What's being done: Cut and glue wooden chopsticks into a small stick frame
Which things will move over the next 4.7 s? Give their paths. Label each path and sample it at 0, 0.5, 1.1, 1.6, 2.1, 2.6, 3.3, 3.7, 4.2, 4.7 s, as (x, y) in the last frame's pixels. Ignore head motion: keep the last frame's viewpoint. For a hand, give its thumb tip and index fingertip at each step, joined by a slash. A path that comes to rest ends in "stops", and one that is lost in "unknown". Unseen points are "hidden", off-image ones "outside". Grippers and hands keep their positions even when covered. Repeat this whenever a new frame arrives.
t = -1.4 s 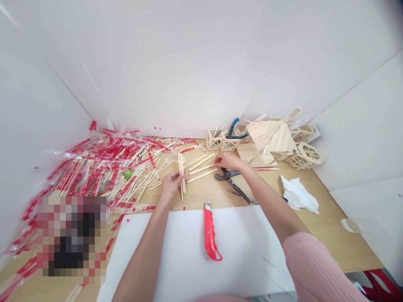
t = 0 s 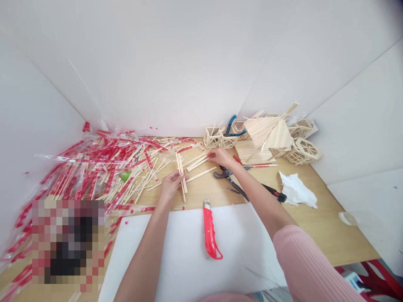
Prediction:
small bunch of long wooden chopsticks: (181, 175) (182, 175) (183, 175) (186, 176) (185, 175) (187, 176) (187, 176) (184, 174) (189, 176) (164, 174)
pale wooden chopstick pair: hidden hidden hidden hidden hidden hidden hidden hidden (190, 177) (191, 168)
left hand: (186, 173)/(185, 172) (186, 173)/(185, 171) (188, 174)/(186, 171) (190, 175)/(190, 172) (190, 174)/(189, 172) (191, 175)/(190, 172) (191, 175)/(191, 173) (188, 173)/(187, 170) (192, 181)/(192, 177) (168, 170)/(169, 167)
right hand: (210, 160)/(208, 158) (211, 169)/(209, 168) (211, 162)/(210, 160) (216, 159)/(214, 156) (215, 158)/(213, 155) (215, 157)/(213, 155) (215, 157)/(213, 156) (214, 156)/(212, 155) (194, 179)/(193, 175) (184, 167)/(187, 171)

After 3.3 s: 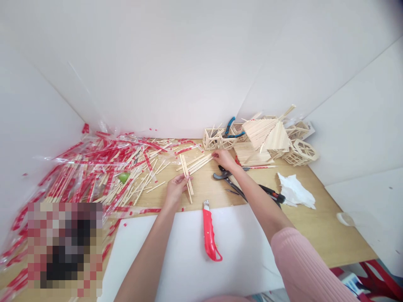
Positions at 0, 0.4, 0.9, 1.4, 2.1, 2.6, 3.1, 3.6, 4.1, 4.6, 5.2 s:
small bunch of long wooden chopsticks: (186, 177) (183, 176) (188, 177) (163, 175) (111, 174) (124, 166) hidden hidden hidden hidden hidden
pale wooden chopstick pair: hidden hidden (189, 179) (190, 170) (165, 154) stops
short wooden stick: hidden hidden hidden hidden (155, 189) (159, 180) (202, 178) (200, 177) (198, 178) (198, 177) (199, 172)
left hand: (191, 176)/(190, 174) (187, 175)/(187, 172) (191, 182)/(192, 178) (167, 171)/(169, 168) (114, 174)/(122, 171) (131, 174)/(128, 168) (150, 174)/(148, 167) (191, 170)/(192, 170) (194, 168)/(194, 166) (195, 169)/(193, 168) (201, 173)/(196, 170)
right hand: (214, 158)/(212, 157) (214, 157)/(211, 156) (194, 180)/(192, 176) (183, 168)/(186, 172) (155, 175)/(154, 176) (171, 178)/(171, 179) (201, 170)/(203, 175) (201, 170)/(202, 176) (199, 170)/(200, 176) (200, 170)/(200, 175) (202, 164)/(199, 168)

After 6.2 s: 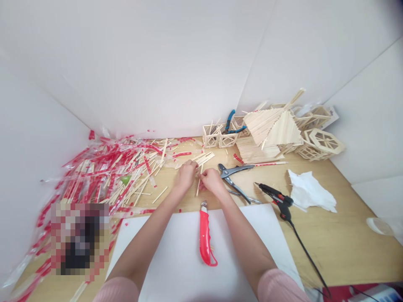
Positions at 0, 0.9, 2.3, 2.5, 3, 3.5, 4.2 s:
group of cut wooden sticks: (203, 159) (203, 161) (194, 161) stops
short wooden stick: (200, 180) (205, 178) (194, 166) stops
left hand: (197, 170)/(198, 169) (195, 170)/(195, 169) (195, 176)/(192, 173) stops
right hand: (197, 175)/(200, 181) (202, 174)/(204, 181) (196, 168)/(193, 170) (196, 169)/(192, 170) (196, 169)/(191, 170) (196, 170)/(191, 170) (195, 171)/(191, 174)

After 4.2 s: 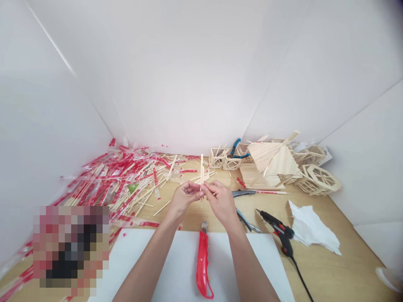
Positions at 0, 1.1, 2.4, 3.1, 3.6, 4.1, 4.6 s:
black cutting shears: (238, 196) (238, 196) (238, 196) (237, 202) (227, 209) (191, 223) (186, 221)
short wooden stick: (202, 180) (209, 193) (213, 201) (192, 183) (173, 178) (139, 186) (132, 190)
wooden chopstick piece: (202, 179) (210, 191) (212, 199) (192, 182) (172, 177) (139, 186) (132, 189)
left hand: (205, 194)/(198, 190) (212, 203)/(212, 198) (218, 205)/(220, 203) (194, 184)/(197, 182) (172, 177)/(174, 175) (151, 188)/(147, 190) (145, 192)/(144, 193)
right hand: (205, 186)/(199, 189) (210, 185)/(205, 189) (210, 191)/(206, 194) (243, 219)/(238, 192) (228, 216)/(229, 197) (190, 226)/(195, 208) (186, 221)/(189, 203)

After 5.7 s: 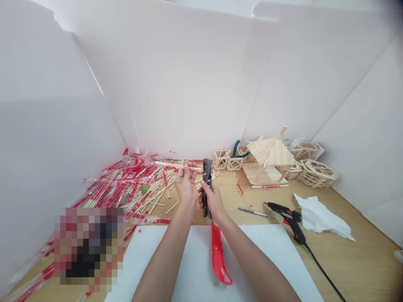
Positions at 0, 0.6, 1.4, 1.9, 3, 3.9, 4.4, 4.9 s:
black cutting shears: (207, 185) (243, 194) (248, 197) stops
short wooden stick: (179, 166) (206, 169) (221, 191) (215, 196) hidden (187, 187) (207, 197) (206, 195)
wooden chopstick piece: (179, 166) (206, 169) (221, 191) (214, 196) (215, 200) (222, 197) (224, 202) (228, 213)
thin wooden stick: hidden hidden hidden hidden hidden (189, 188) (212, 202) (207, 196)
left hand: (190, 165)/(191, 166) (210, 176)/(214, 175) (226, 197)/(228, 199) (222, 198)/(219, 202) (159, 187)/(158, 188) (181, 187)/(180, 188) (205, 195)/(202, 180) (209, 193)/(206, 189)
right hand: (204, 181)/(202, 191) (239, 207)/(246, 191) (221, 185)/(222, 188) (215, 189)/(217, 197) (216, 194)/(217, 201) (222, 193)/(225, 199) (208, 196)/(205, 197) (206, 196)/(205, 196)

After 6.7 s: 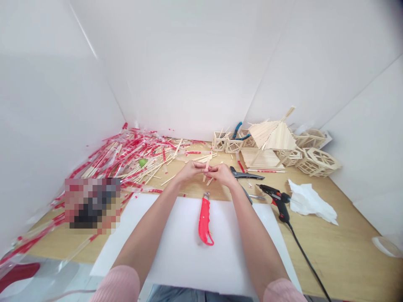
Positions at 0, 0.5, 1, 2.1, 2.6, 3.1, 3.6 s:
black cutting shears: (241, 177) (241, 177) (241, 177) (234, 149) (220, 153) (218, 152) (216, 154)
short wooden stick: (207, 169) (204, 172) (205, 171) (197, 145) hidden hidden hidden
thin wooden stick: (207, 169) (204, 172) (205, 171) (198, 144) hidden hidden hidden
left hand: (209, 171)/(212, 170) (208, 171)/(210, 168) (207, 170)/(209, 167) (200, 150)/(203, 144) (196, 150)/(203, 143) (192, 153)/(203, 143) (191, 153)/(202, 149)
right hand: (206, 173)/(206, 177) (204, 174)/(204, 176) (203, 174)/(203, 176) (235, 162)/(235, 149) (223, 165)/(224, 148) (221, 165)/(222, 147) (219, 164)/(222, 149)

